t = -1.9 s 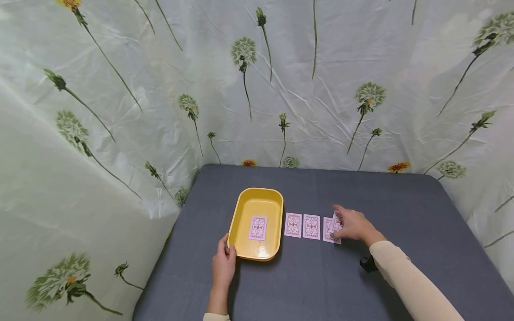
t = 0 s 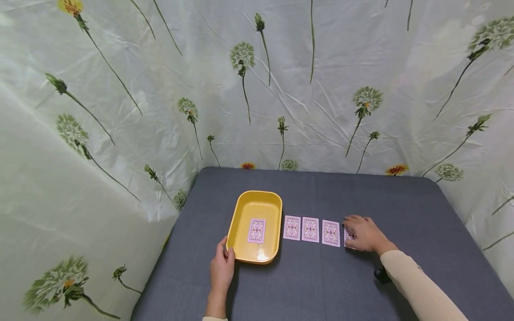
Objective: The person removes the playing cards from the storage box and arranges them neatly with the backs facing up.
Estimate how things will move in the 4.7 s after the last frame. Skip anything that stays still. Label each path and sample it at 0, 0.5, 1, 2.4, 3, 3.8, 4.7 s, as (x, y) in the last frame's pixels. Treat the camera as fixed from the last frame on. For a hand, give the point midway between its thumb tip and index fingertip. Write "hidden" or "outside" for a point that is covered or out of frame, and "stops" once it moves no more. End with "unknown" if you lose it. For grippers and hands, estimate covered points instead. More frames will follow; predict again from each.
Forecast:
right hand: (342, 233) (322, 222) (298, 214) (258, 225) (250, 229) (250, 229) (253, 224)

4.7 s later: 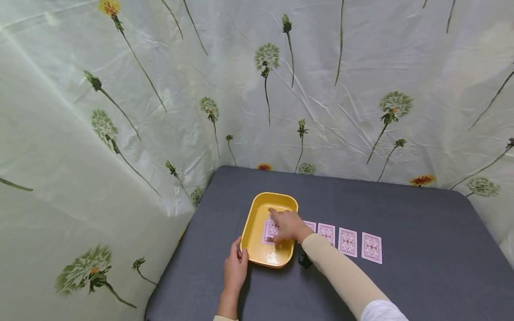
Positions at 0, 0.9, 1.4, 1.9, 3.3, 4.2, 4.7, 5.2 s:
pink-backed playing card: (273, 229) (290, 217) (305, 217) (321, 221) (381, 239) (396, 251) stops
right hand: (268, 226) (285, 216) (300, 217) (316, 222) (380, 236) (393, 256) (392, 257) (382, 241)

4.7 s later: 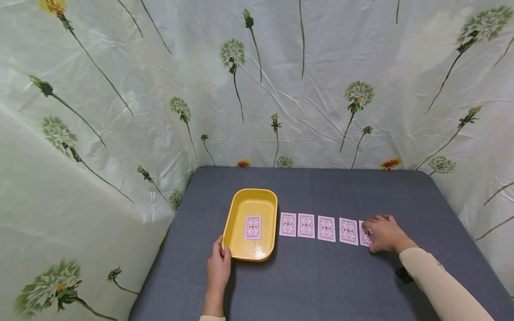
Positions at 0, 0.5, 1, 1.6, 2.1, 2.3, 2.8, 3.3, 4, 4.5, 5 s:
pink-backed playing card: (253, 227) (253, 227) (253, 227) (253, 227) (253, 227) (253, 227) (253, 227) (250, 229) (249, 228) (250, 225) (262, 212)
right hand: (366, 240) (356, 226) (325, 216) (287, 208) (265, 208) (261, 212) (256, 225) (250, 228) (247, 232) (249, 230) (258, 214)

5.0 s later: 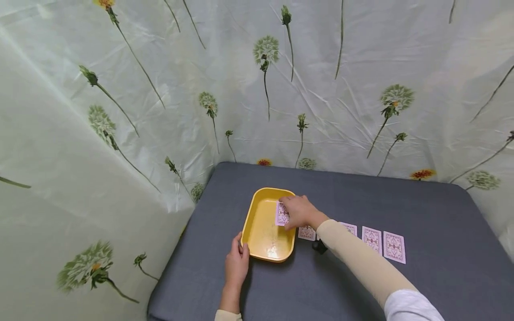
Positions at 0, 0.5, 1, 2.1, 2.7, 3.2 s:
pink-backed playing card: (283, 213) (314, 208) (348, 219) (394, 235) (420, 252) (421, 253)
right hand: (279, 215) (312, 210) (346, 220) (391, 238) (419, 253) (418, 255)

